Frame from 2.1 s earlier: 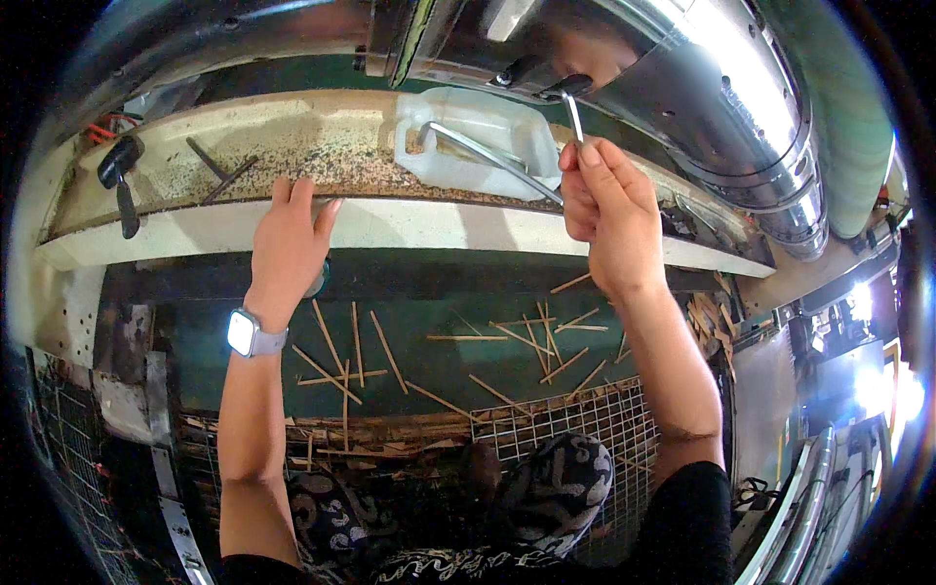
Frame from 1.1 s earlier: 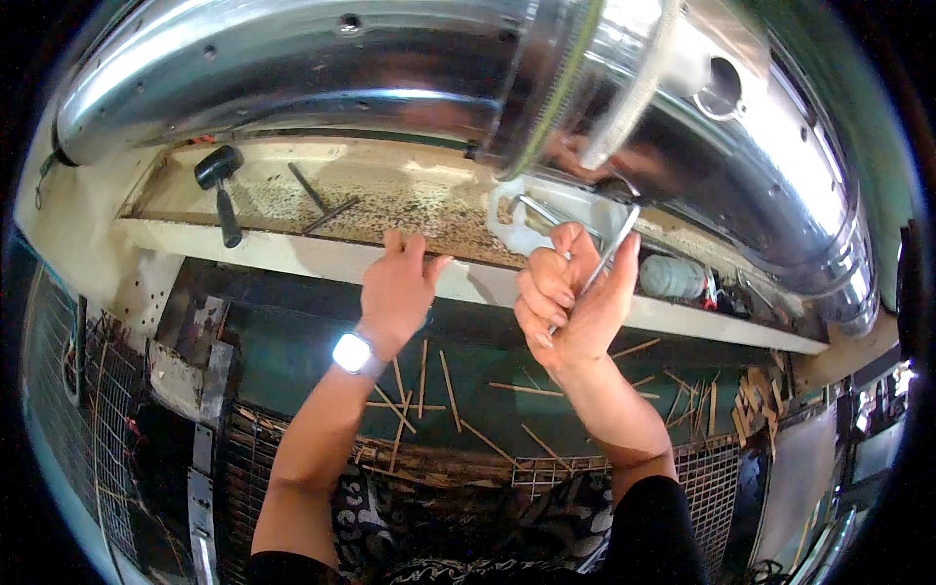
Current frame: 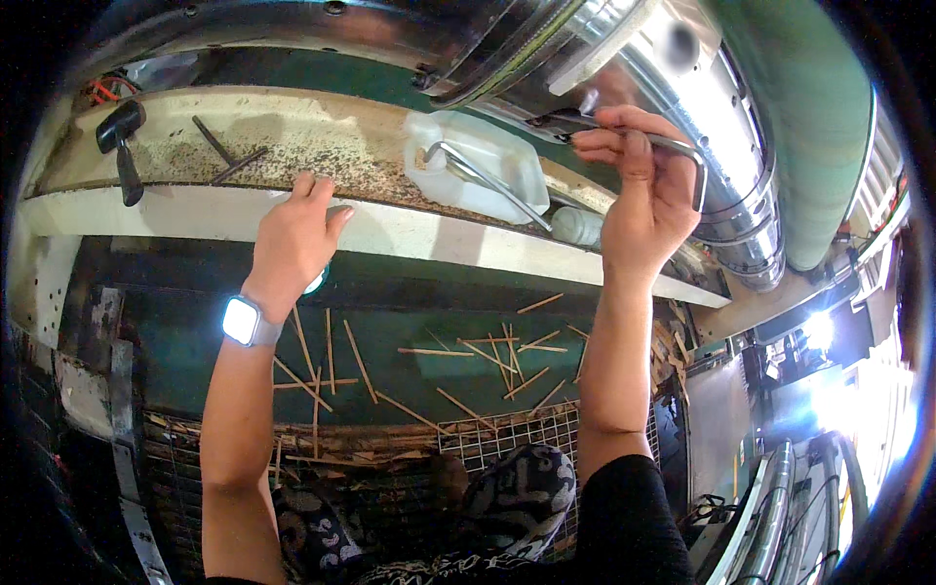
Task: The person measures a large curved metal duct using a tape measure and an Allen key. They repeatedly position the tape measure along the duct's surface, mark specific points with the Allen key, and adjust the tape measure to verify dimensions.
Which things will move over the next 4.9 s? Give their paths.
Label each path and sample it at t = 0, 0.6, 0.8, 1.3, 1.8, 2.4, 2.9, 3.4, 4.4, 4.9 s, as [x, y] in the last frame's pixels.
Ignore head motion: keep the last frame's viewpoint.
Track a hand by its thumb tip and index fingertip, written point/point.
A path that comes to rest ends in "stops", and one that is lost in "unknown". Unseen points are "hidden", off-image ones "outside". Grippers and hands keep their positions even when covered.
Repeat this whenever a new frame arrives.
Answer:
L-shaped steel Allen key: [651, 139] [632, 132] [628, 125] [622, 123] [624, 127] [583, 155] [590, 150] [591, 142] [548, 203] [523, 217]
left hand: [343, 212]/[325, 195] [343, 213]/[326, 196] [345, 214]/[325, 195] [346, 216]/[326, 191] [345, 218]/[329, 194] [344, 220]/[325, 197] [346, 220]/[326, 196] [348, 220]/[326, 193] [351, 222]/[332, 211] [342, 237]/[333, 227]
right hand: [635, 132]/[625, 120] [634, 106]/[632, 107] [625, 116]/[611, 101] [612, 121]/[606, 95] [601, 113]/[605, 103] [583, 170]/[584, 169] [588, 166]/[591, 159] [590, 159]/[597, 156] [602, 181]/[528, 201] [566, 178]/[491, 203]

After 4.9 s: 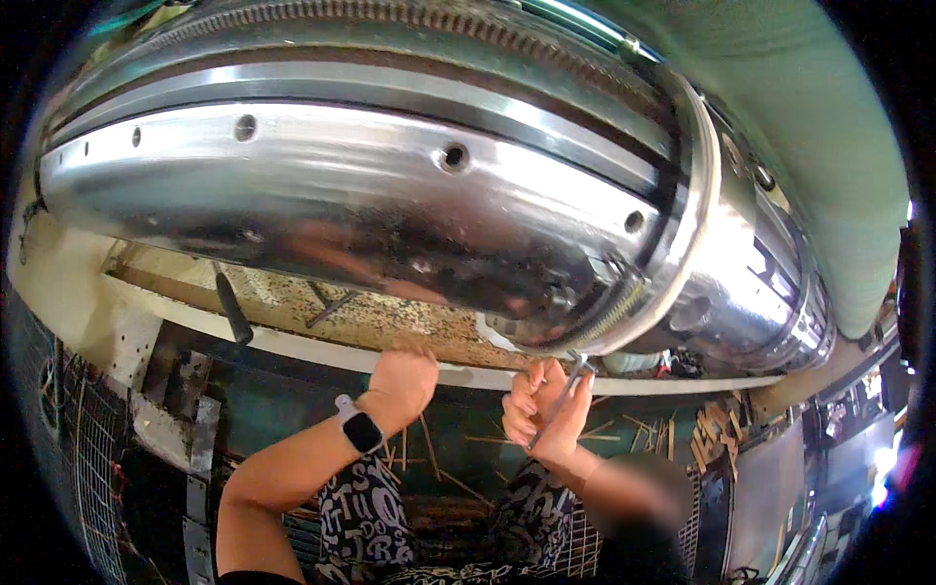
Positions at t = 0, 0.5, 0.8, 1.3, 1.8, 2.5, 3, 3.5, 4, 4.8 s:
L-shaped steel Allen key: [560, 399] [557, 375] [589, 363] [607, 361] [599, 362] [594, 374] [588, 372] [588, 394] [591, 357] [580, 370]
right hand: [598, 367]/[538, 385] [553, 387]/[538, 394] [588, 373]/[578, 380] [609, 370]/[613, 370] [607, 365]/[598, 392] [605, 374]/[594, 404] [599, 372]/[585, 401] [596, 406]/[586, 419] [597, 364]/[592, 389] [593, 370]/[574, 400]

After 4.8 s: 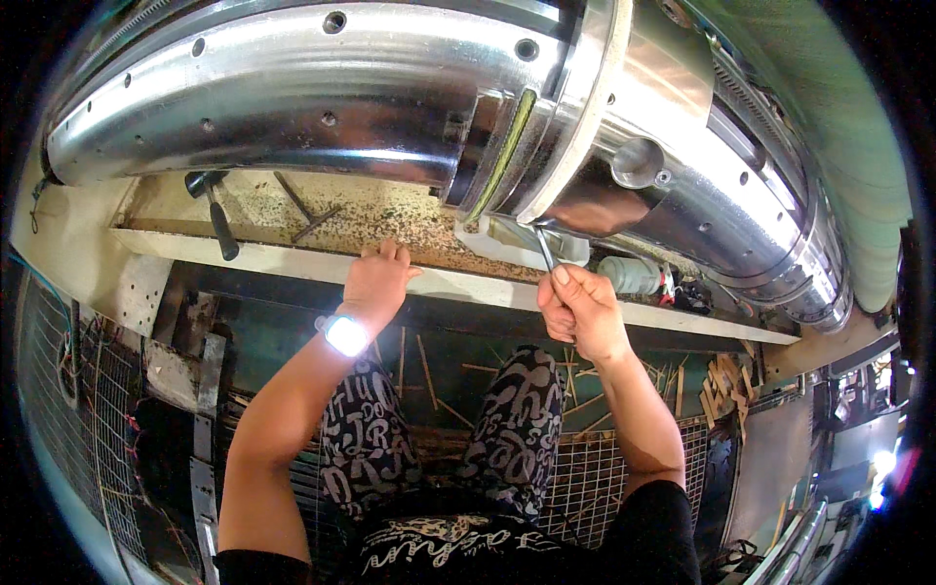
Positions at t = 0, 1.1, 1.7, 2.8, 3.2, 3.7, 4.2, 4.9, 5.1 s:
L-shaped steel Allen key: [550, 266] [524, 261] [500, 282] [561, 261] [567, 277] [544, 267] [555, 252] [530, 256] [541, 255]
right hand: [563, 266]/[545, 300] [529, 267]/[505, 291] [538, 266]/[478, 280] [569, 266]/[555, 293] [586, 278]/[568, 310] [551, 277]/[549, 302] [559, 257]/[559, 290] [540, 262]/[534, 289] [549, 263]/[539, 281]

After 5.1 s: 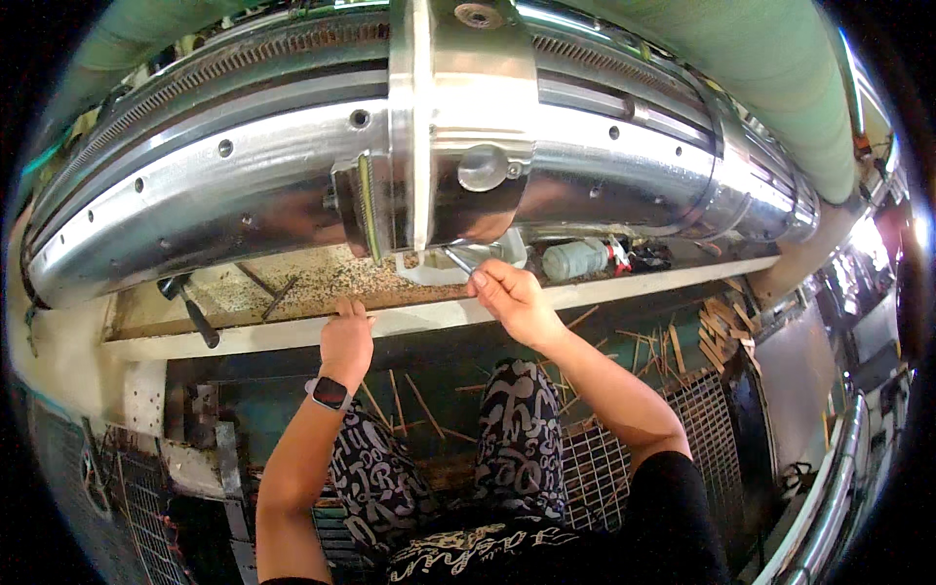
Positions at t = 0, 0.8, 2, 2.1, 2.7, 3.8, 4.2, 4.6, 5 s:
L-shaped steel Allen key: [468, 271] [512, 278] [681, 264] [681, 264] hidden hidden [694, 243] stops
teal tape measure: hidden [346, 374] [697, 290] [697, 287] [714, 301] [711, 294] [700, 288] [671, 313] [643, 335]
left hand: [370, 321]/[354, 313] [364, 327]/[352, 308] [698, 274]/[695, 246] [697, 266]/[695, 242] [712, 274]/[710, 268] [715, 254]/[698, 263] [727, 251]/[709, 275] [698, 262]/[696, 248] [704, 259]/[695, 241]
right hand: [475, 275]/[475, 294] [519, 292]/[525, 287] [655, 254]/[670, 243] [656, 254]/[669, 242] [661, 263]/[671, 243] [662, 261]/[670, 243] [658, 268]/[660, 260] [665, 261]/[668, 249] [675, 252]/[680, 244]

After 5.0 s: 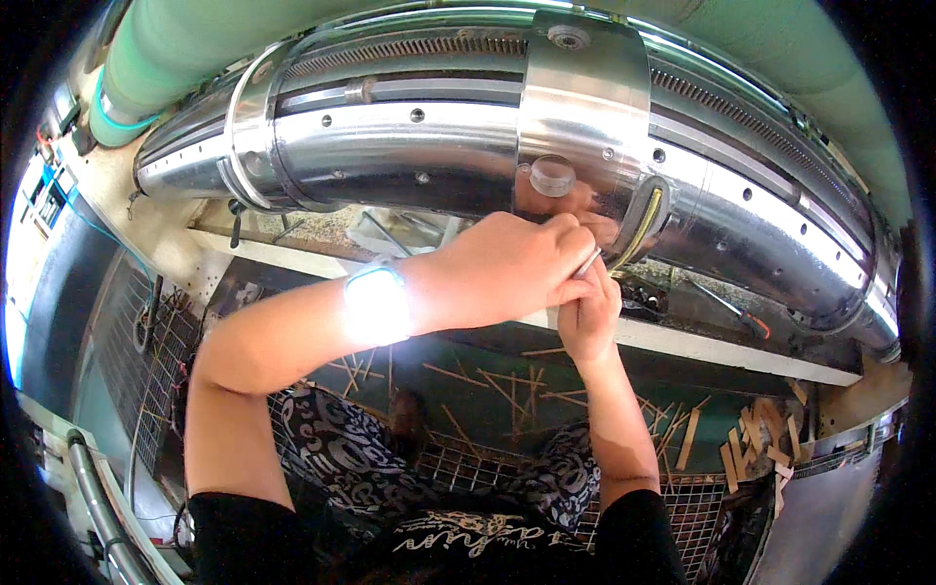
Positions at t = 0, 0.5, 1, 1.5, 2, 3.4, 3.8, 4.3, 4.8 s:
L-shaped steel Allen key: [585, 265] [591, 269] [547, 277] [542, 285] [538, 294] [532, 315] [587, 302] [593, 287] [572, 287]
teal tape measure: [473, 356] [464, 373] [466, 362] [480, 352] [502, 335] [495, 335] [454, 323] hidden hidden
left hand: [578, 286]/[562, 252] [503, 324]/[488, 341] [498, 314]/[490, 323] [547, 308]/[550, 275] [530, 304]/[535, 266] [531, 373]/[513, 276] [479, 277]/[472, 266] [449, 294]/[437, 277] [455, 289]/[440, 279]
right hand: [565, 271]/[564, 258] [557, 263]/[557, 253] [523, 260]/[534, 251] [525, 277]/[525, 253] [529, 276]/[522, 252] [524, 293]/[526, 269] [587, 316]/[581, 313] [595, 295]/[593, 296] [571, 295]/[558, 311]

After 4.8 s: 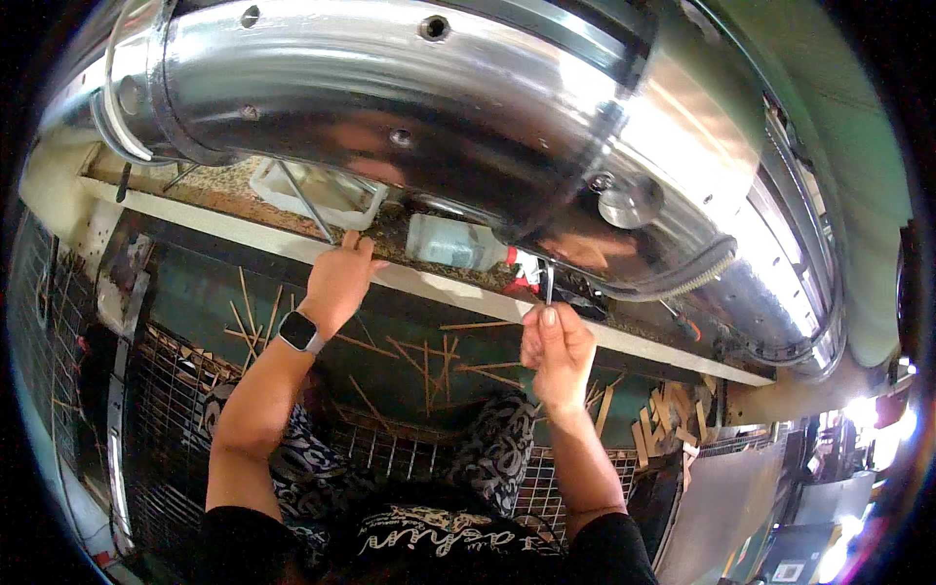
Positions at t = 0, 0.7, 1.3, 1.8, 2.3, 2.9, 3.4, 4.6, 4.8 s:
L-shaped steel Allen key: [548, 300] [484, 314] [527, 308] [549, 289] [542, 284] [494, 308] [484, 309] [549, 289] [547, 293]
left hand: [383, 264]/[365, 251] [386, 266]/[366, 257] [386, 270]/[367, 252] [389, 271]/[369, 249] [387, 268]/[369, 251] [396, 270]/[379, 262] [398, 275]/[381, 266] [383, 263]/[364, 252] [383, 264]/[363, 255]
right hand: [547, 310]/[527, 325] [520, 271]/[462, 274] [513, 330]/[505, 337] [556, 294]/[540, 321] [549, 290]/[536, 322] [540, 293]/[473, 294] [536, 284]/[455, 275] [551, 297]/[538, 318] [552, 298]/[531, 324]

